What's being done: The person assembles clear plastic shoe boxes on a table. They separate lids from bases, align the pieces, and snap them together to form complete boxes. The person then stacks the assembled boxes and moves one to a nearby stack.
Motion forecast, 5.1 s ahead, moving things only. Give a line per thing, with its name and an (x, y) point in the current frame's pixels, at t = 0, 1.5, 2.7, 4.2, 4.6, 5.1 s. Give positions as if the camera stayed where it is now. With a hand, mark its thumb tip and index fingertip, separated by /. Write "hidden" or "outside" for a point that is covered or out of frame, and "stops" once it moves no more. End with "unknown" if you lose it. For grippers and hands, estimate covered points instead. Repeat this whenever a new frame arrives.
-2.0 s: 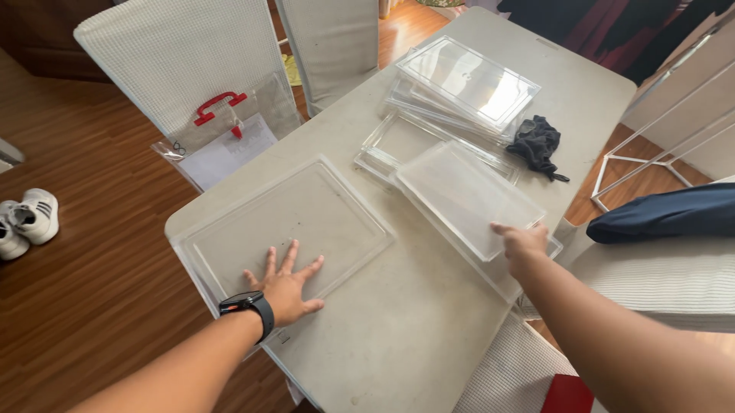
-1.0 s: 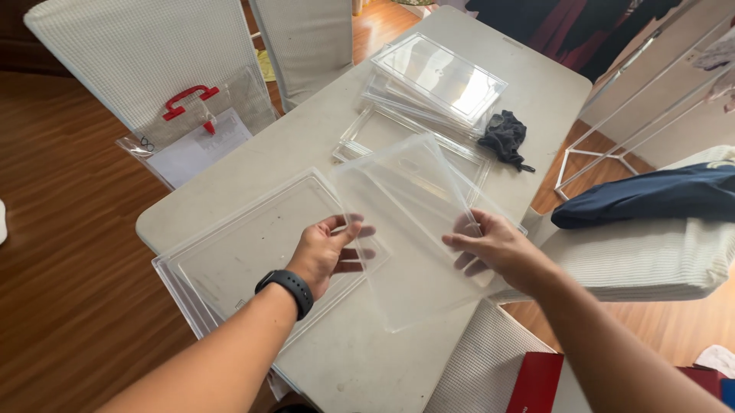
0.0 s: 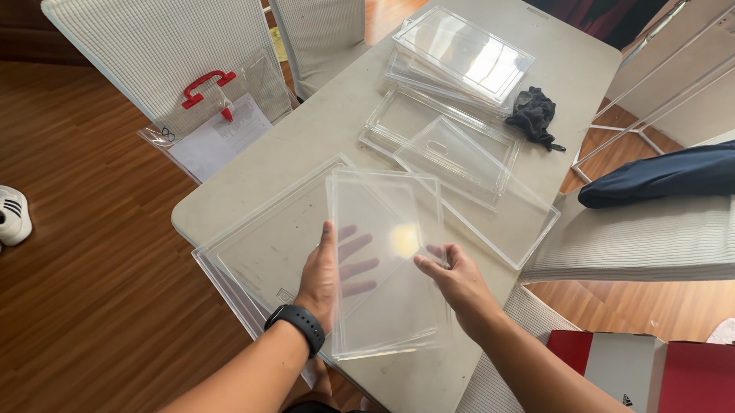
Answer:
frosted plastic side panel: (385, 264) (318, 262) (302, 241) (380, 264) (434, 295) (434, 295)
frosted plastic side panel: (388, 262) (406, 172) (419, 177) (438, 311) stops
long translucent plastic back panel: (477, 192) (477, 192) (477, 192) (474, 194) (484, 188) (447, 270)
large clear plastic lid panel: (301, 247) (301, 247) (313, 249) (292, 211) stops
left hand: (322, 221)/(355, 228) (290, 271)/(251, 235) (381, 288)/(400, 254) (346, 281)/(342, 276) (385, 315)/(355, 273) (435, 230)/(433, 197)
right hand: (420, 257)/(427, 247) (418, 161)/(409, 145) (424, 168)/(415, 147) (501, 249)/(532, 232) (544, 221)/(543, 216) (463, 232)/(443, 230)

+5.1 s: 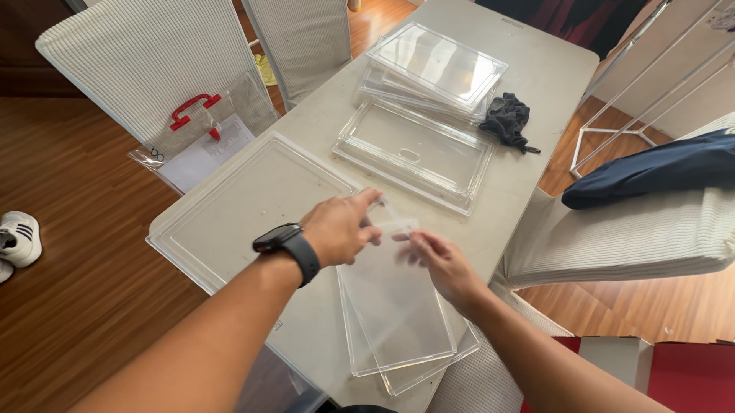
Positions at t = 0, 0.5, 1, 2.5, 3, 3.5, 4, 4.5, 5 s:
frosted plastic side panel: (396, 304) (458, 251) (436, 249) (429, 227) (425, 230) (427, 231) (420, 220) (411, 217) (416, 196)
long translucent plastic back panel: (385, 275) (319, 310) (302, 317) (301, 300) (297, 300) (301, 310) (307, 310) (315, 308) (321, 253)
left hand: (375, 235)/(378, 202) (335, 206)/(342, 162) (335, 209)/(336, 188) (350, 203)/(349, 193) (348, 196)/(352, 191) (350, 197)/(355, 194) (356, 219)/(348, 213) (365, 232)/(338, 200) (293, 351)/(293, 285)
right hand: (419, 235)/(403, 235) (450, 236)/(494, 196) (428, 223)/(386, 193) (395, 194)/(359, 188) (394, 194)/(354, 185) (380, 197)/(359, 193) (372, 198)/(359, 198) (368, 196)/(356, 160) (377, 349)/(379, 275)

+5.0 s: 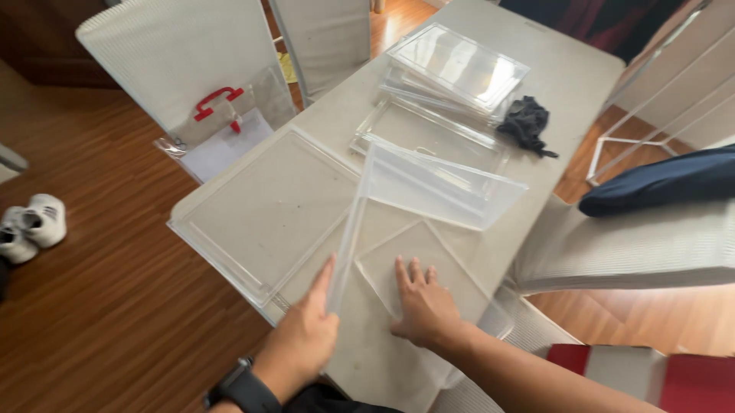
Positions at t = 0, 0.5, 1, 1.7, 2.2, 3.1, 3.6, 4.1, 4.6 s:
frosted plastic side panel: (439, 187) (458, 184) stops
frosted plastic side panel: (431, 301) (413, 391) (392, 395) (395, 381) (397, 371) (429, 330) stops
long translucent plastic back panel: (350, 235) (365, 235) (373, 238) (368, 236) (372, 236) (333, 258) (381, 210) stops
clear door panel with oval handle: (428, 143) (428, 143) (428, 143) (428, 143) (428, 143) (428, 143) (428, 114) (591, 56) outside
left hand: (325, 323)/(323, 265) (360, 309)/(349, 259) (356, 322)/(345, 269) (348, 319)/(344, 266) (346, 309)/(345, 265) (384, 192)/(386, 138) (375, 219)/(354, 168) (399, 217)/(372, 174) (488, 145)/(488, 115)
right hand: (399, 330)/(402, 261) (437, 409)/(405, 370) outside/(367, 391) outside/(355, 401) (357, 406)/(340, 385) (506, 167)/(501, 160) (478, 149)/(459, 130) (667, 75)/(664, 68) outside

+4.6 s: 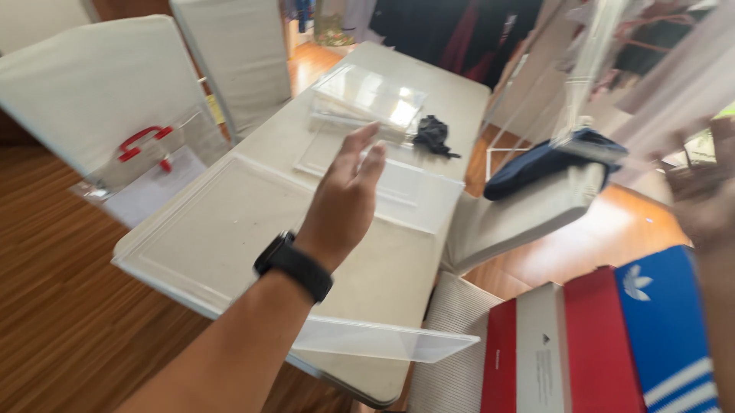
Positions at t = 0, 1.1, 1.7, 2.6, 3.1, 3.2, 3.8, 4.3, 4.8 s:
frosted plastic side panel: (408, 195) (408, 195) (433, 194) (428, 205) stops
frosted plastic side panel: (379, 340) (379, 340) (313, 308) (299, 306) (291, 308) (288, 310) (286, 310) (292, 311) (315, 293)
long translucent plastic back panel: (322, 241) (322, 241) (312, 207) (317, 216) stops
clear door panel with oval handle: (591, 69) (670, 153) (539, 293) (448, 324) (423, 323) (418, 324) (426, 330) (436, 322) (442, 323)
left hand: (378, 150)/(378, 127) (400, 297)/(310, 275) (283, 254)/(229, 239) (339, 354)/(350, 323) (351, 358)/(349, 349) (350, 356)/(349, 349) (354, 351)/(352, 346) (365, 351)/(338, 286) (335, 372)/(328, 354)
right hand: (687, 167)/(675, 149) (605, 150)/(607, 151) (533, 257)/(535, 246) (372, 376)/(367, 333) (372, 369)/(386, 345) (369, 371)/(384, 346) (366, 364)/(375, 342) (374, 370)/(352, 343) (377, 373)/(361, 347)

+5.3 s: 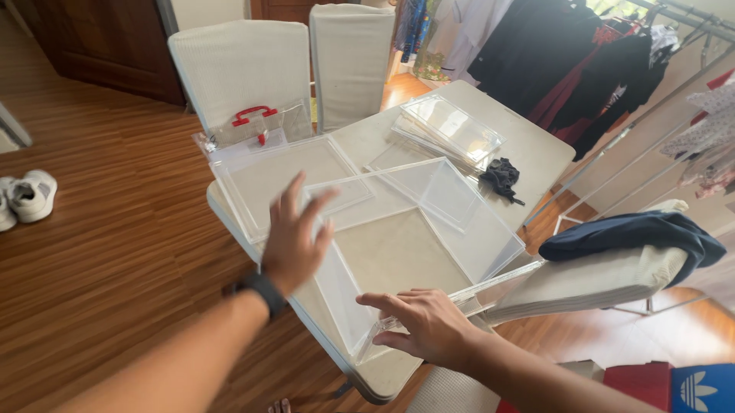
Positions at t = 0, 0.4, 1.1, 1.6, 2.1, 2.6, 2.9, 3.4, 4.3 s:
frosted plastic side panel: (470, 220) (457, 210) (443, 171) (418, 172) (433, 185) (433, 185) (433, 185) (429, 182) (423, 186)
frosted plastic side panel: (333, 281) (339, 285) (347, 307) (356, 323) (391, 312) stops
long translucent plastic back panel: (373, 197) (361, 194) (369, 239) (374, 259) (391, 263) stops
clear door panel with oval handle: (457, 301) (491, 359) (539, 335) (562, 314) (536, 240) (529, 139) (591, 162) (457, 288) (409, 275)
left hand: (327, 227)/(336, 191) (319, 191)/(320, 192) (306, 258)/(313, 260) (307, 257)/(319, 263) (369, 167)/(374, 171) (461, 116)/(466, 129) (394, 120)/(395, 130) (395, 145)/(404, 151) (400, 137)/(406, 148)
right hand: (374, 344)/(361, 300) (431, 328)/(434, 288) (559, 247)/(558, 266) (577, 226)/(577, 247) (604, 162)/(587, 177) (668, 53)/(644, 60) outside (498, 173)/(488, 185) (478, 178)/(466, 187)

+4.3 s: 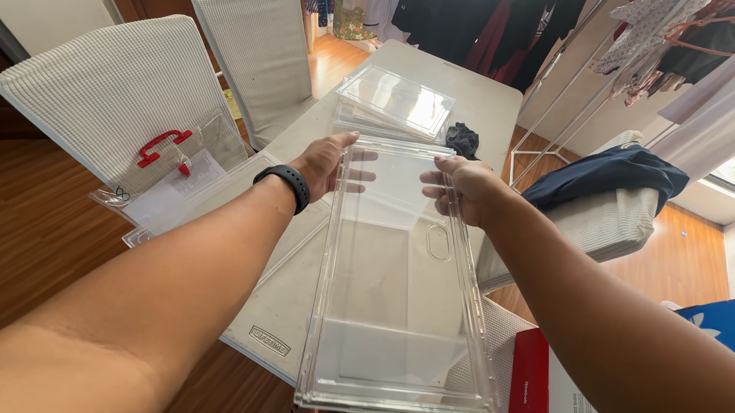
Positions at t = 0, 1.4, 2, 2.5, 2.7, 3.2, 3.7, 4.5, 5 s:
frosted plastic side panel: (388, 189) (392, 196) (391, 200) (390, 202) (364, 199) (364, 199) (351, 204) (362, 239) (362, 239)
frosted plastic side panel: (385, 358) (385, 358) (385, 358) (385, 358) (385, 358) (385, 358) (328, 368) (333, 396) (333, 396)
long translucent plastic back panel: (370, 281) (370, 281) (370, 281) (370, 281) (370, 281) (370, 281) (335, 301) (342, 330) (342, 330)
clear door panel with oval handle: (396, 275) (393, 280) (397, 285) (387, 281) (376, 272) (351, 259) (359, 239) stops
left hand: (350, 131)/(361, 140) (356, 143)/(364, 152) (355, 145)/(362, 157) (350, 147)/(354, 155) (338, 242)/(342, 251) (290, 284)/(304, 291) (291, 253)/(311, 257) (291, 248)/(310, 256) (295, 247)/(315, 257)
right hand: (444, 157)/(432, 168) (446, 154)/(427, 166) (443, 155)/(422, 176) (439, 156)/(418, 176) (435, 149)/(414, 167) (368, 282)/(381, 236) (361, 314)/(371, 244) (370, 359)/(371, 295) (369, 363)/(371, 297)

